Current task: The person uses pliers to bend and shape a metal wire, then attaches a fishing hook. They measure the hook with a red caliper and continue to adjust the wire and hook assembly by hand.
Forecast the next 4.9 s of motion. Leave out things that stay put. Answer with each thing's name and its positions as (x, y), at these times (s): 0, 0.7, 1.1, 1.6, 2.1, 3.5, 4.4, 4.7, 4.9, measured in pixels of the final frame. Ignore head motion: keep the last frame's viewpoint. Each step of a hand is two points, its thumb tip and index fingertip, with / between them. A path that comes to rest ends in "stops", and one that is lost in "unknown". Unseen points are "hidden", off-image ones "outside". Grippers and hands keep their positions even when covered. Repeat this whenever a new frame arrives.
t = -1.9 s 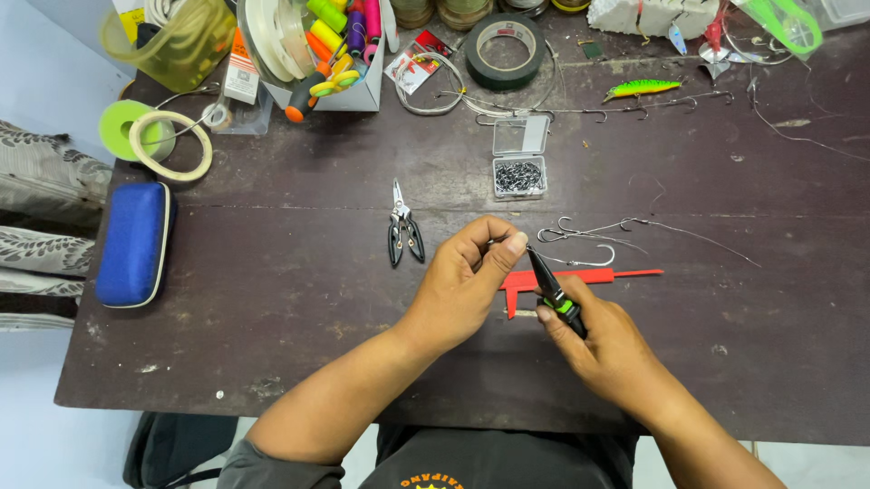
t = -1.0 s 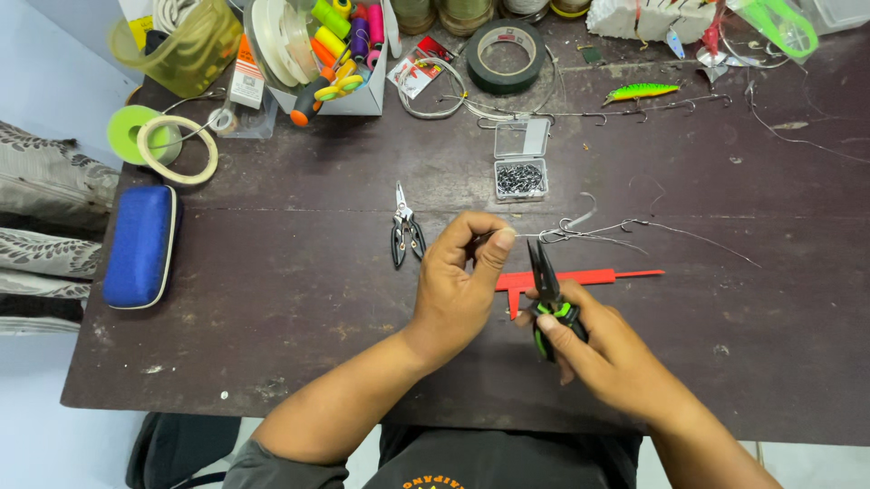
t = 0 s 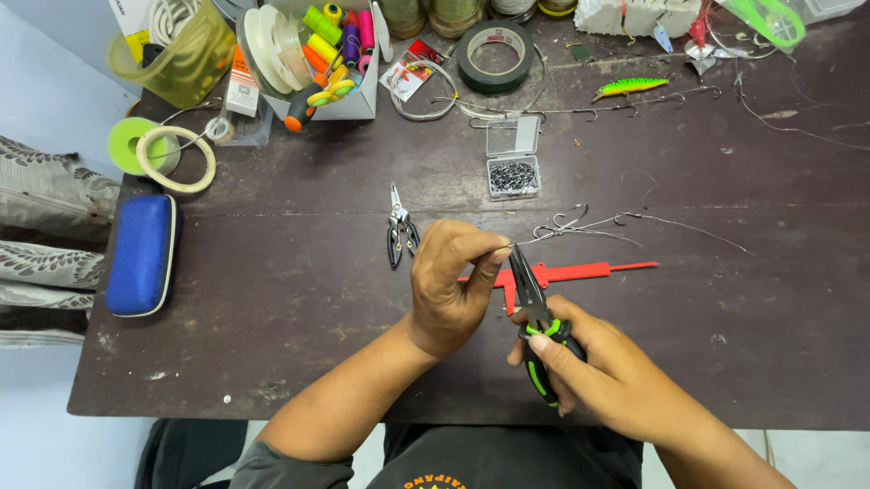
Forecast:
black and green needle-nose pliers: (540, 326) (533, 327) (538, 327) (543, 325) (538, 330) (544, 335) (606, 255) stops
short metal wire with fishing hooks: (533, 240) (531, 241) (535, 244) (533, 244) (537, 247) (533, 254) (552, 244) stops
left hand: (501, 253)/(501, 244) (496, 255)/(494, 250) (502, 257)/(499, 252) (503, 256)/(502, 252) (504, 260)/(503, 257) (501, 259)/(499, 254) (529, 248)/(532, 249) (536, 254)/(537, 252) (529, 240)/(534, 244)
right hand: (534, 341)/(519, 339) (521, 341)/(504, 324) (525, 342)/(512, 338) (528, 341)/(524, 333) (526, 343)/(518, 353) (540, 347)/(509, 332) (573, 239)/(563, 241) (571, 238)/(571, 239) (568, 241)/(564, 238)

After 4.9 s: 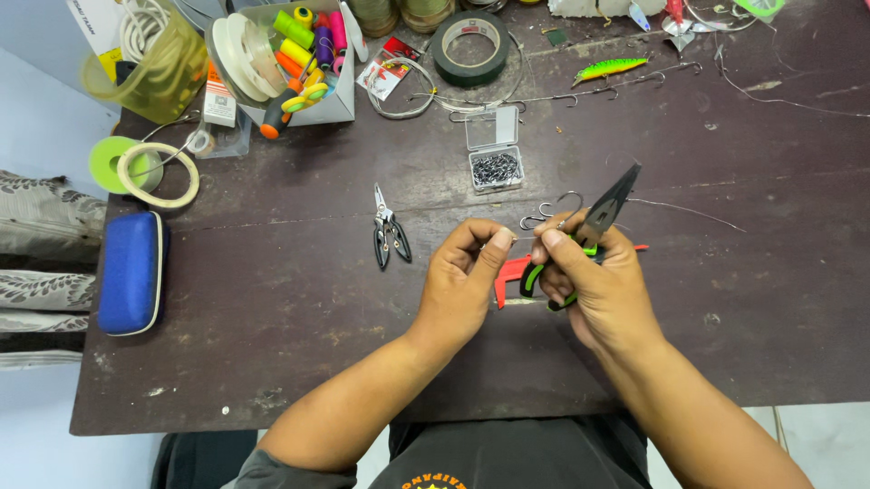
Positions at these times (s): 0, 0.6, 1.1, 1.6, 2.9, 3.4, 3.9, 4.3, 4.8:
black and green needle-nose pliers: (583, 240) (587, 242) (593, 236) (577, 232) (508, 305) (514, 302) (594, 256) (581, 252) (557, 215)
short metal wire with fishing hooks: (536, 236) (542, 237) (546, 226) (550, 215) (516, 235) (515, 233) (537, 253) (531, 243) (504, 218)
left hand: (506, 233)/(512, 237) (511, 234)/(519, 243) (519, 230)/(522, 238) (503, 226)/(509, 234) (482, 239)/(482, 238) (477, 232)/(481, 236) (511, 249)/(512, 248) (492, 248)/(497, 246) (407, 230)/(372, 224)
right hand: (545, 231)/(541, 229) (560, 237)/(556, 229) (560, 225)/(559, 218) (563, 219)/(556, 205) (494, 302)/(493, 311) (504, 300)/(491, 297) (561, 246)/(555, 242) (545, 243)/(541, 240) (525, 215)/(526, 236)

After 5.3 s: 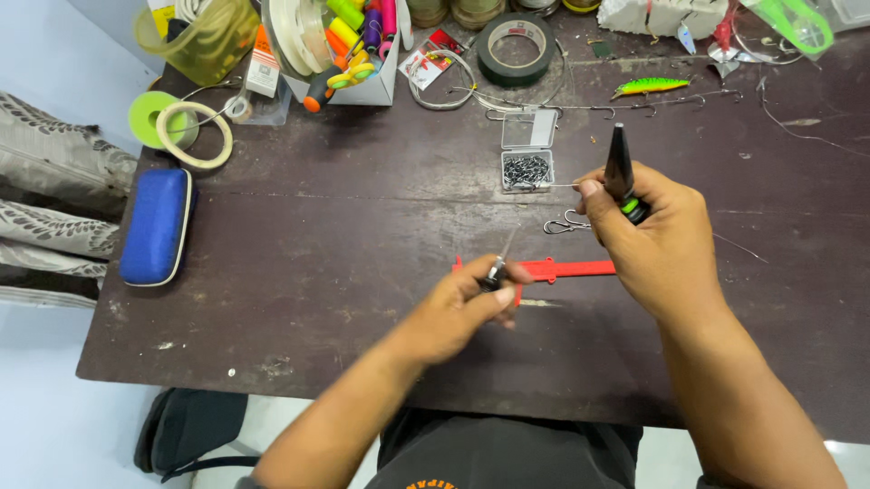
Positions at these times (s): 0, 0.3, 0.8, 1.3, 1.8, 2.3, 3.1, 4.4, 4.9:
black and green needle-nose pliers: (623, 193) (617, 195) (615, 215) (631, 214) (640, 213) (639, 227) (634, 233) (557, 296) (655, 245)
small silver pliers with black handles: (495, 273) (525, 260) (516, 256) (529, 307) (512, 261) (513, 268) (491, 247) (516, 215) (478, 194)
short metal wire with fishing hooks: (564, 186) (555, 186) (554, 197) (569, 199) (580, 196) (581, 204) (577, 210) hidden (588, 218)
left hand: (513, 296)/(527, 283) (534, 259)/(563, 247) (522, 254)/(549, 240) (530, 318)/(550, 320) (511, 280)/(533, 244) (519, 267)/(546, 256) (513, 241)/(506, 268) (483, 190)/(542, 234) (498, 197)/(515, 188)
right hand: (584, 183)/(583, 204) (581, 184)/(576, 200) (579, 202)/(572, 206) (599, 200)/(588, 206) (607, 199)/(599, 207) (607, 209)/(598, 210) (604, 216)/(595, 217) (531, 274)/(524, 270) (616, 224)/(605, 220)

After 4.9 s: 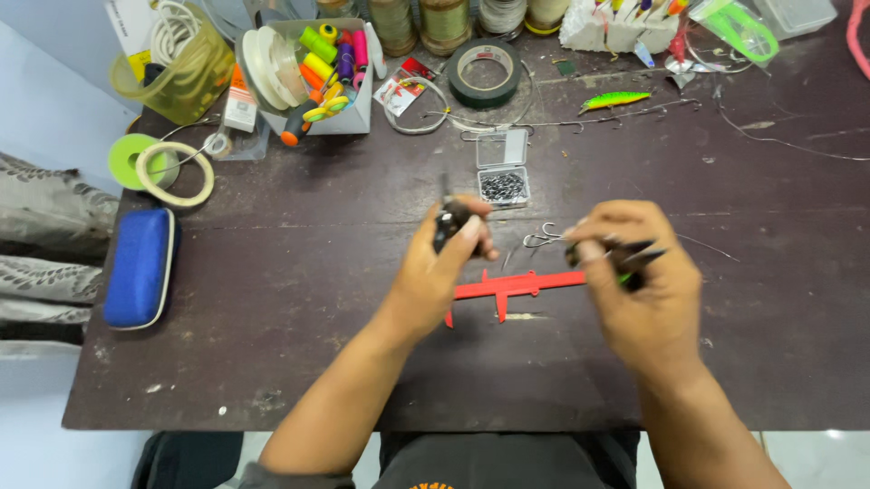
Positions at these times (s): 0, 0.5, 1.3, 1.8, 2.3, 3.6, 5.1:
black and green needle-nose pliers: (620, 259) (620, 236) (623, 259) (615, 264) (615, 265) (612, 258) (607, 241)
small silver pliers with black handles: (451, 221) (472, 257) (527, 303) (526, 304) (522, 297) (516, 292) (503, 261)
short metal wire with fishing hooks: (556, 238) (555, 222) (558, 240) (554, 248) (552, 248) (549, 243) (549, 205)
left hand: (470, 222)/(487, 211) (508, 260)/(506, 260) (525, 320)/(559, 319) (526, 317)/(564, 320) (520, 313)/(549, 323) (527, 294)/(530, 334) (516, 261)/(503, 289)
right hand: (583, 242)/(572, 239) (595, 220)/(585, 215) (591, 241)/(587, 238) (582, 246)/(577, 246) (582, 248)/(577, 247) (582, 239)/(578, 237) (579, 238)/(593, 196)

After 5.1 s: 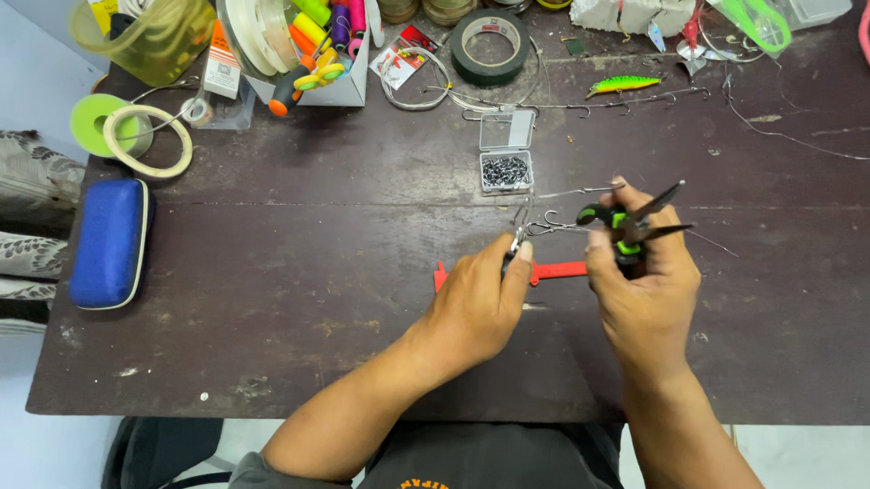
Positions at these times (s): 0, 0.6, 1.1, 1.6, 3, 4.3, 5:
black and green needle-nose pliers: (627, 234) (565, 259) (552, 259) (549, 256) (536, 254) (543, 270) (544, 269)
small silver pliers with black handles: (514, 250) (511, 228) (514, 232) (509, 233) (505, 234) (508, 246) (507, 246)
short metal wire with fishing hooks: (567, 193) (562, 168) (566, 177) (560, 176) (554, 175) (556, 194) (556, 189)
left hand: (528, 251)/(511, 279) (520, 231)/(514, 235) (524, 239)/(516, 245) (518, 238)/(509, 243) (515, 240)/(504, 243) (517, 255)/(502, 260) (516, 255)/(502, 258)
right hand: (596, 230)/(616, 186) (549, 275)/(548, 231) (538, 267)/(544, 211) (541, 265)/(544, 222) (530, 269)/(534, 222) (531, 289)/(532, 250) (536, 290)/(533, 251)

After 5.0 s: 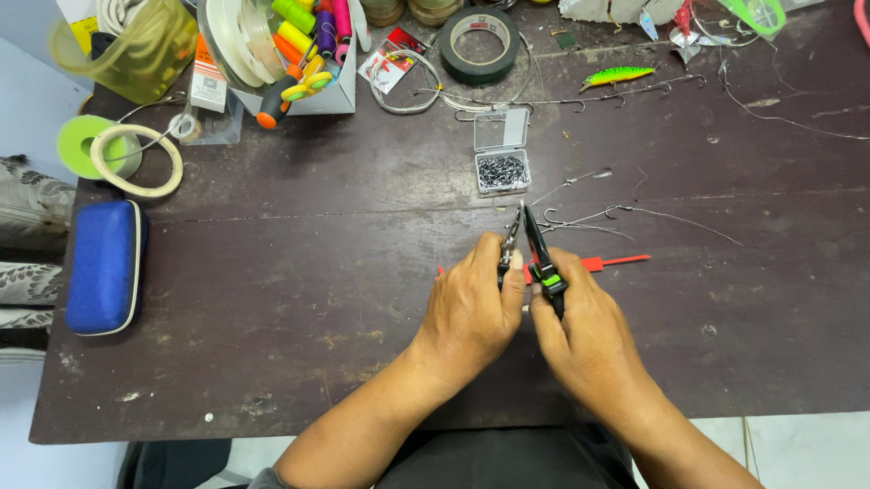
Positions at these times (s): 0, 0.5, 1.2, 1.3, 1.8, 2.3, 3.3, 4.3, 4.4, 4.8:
black and green needle-nose pliers: (546, 272) (544, 272) (538, 276) (538, 276) (534, 278) (533, 279) (544, 266) (569, 251) (568, 252) (557, 268)
left hand: (517, 259)/(503, 263) (517, 257)/(503, 265) (520, 261)/(505, 270) (522, 261)/(507, 270) (520, 263)/(505, 268) (521, 263)/(505, 269) (520, 261)/(515, 290) (521, 263)/(533, 303) (519, 261)/(535, 300) (530, 259)/(523, 277)
right hand: (540, 294)/(535, 253) (540, 297)/(538, 262) (534, 313)/(547, 260) (533, 313)/(547, 259) (532, 317)/(546, 259) (527, 313)/(547, 259) (536, 292)/(544, 247) (583, 266)/(584, 223) (578, 267)/(580, 225) (557, 291)/(566, 252)

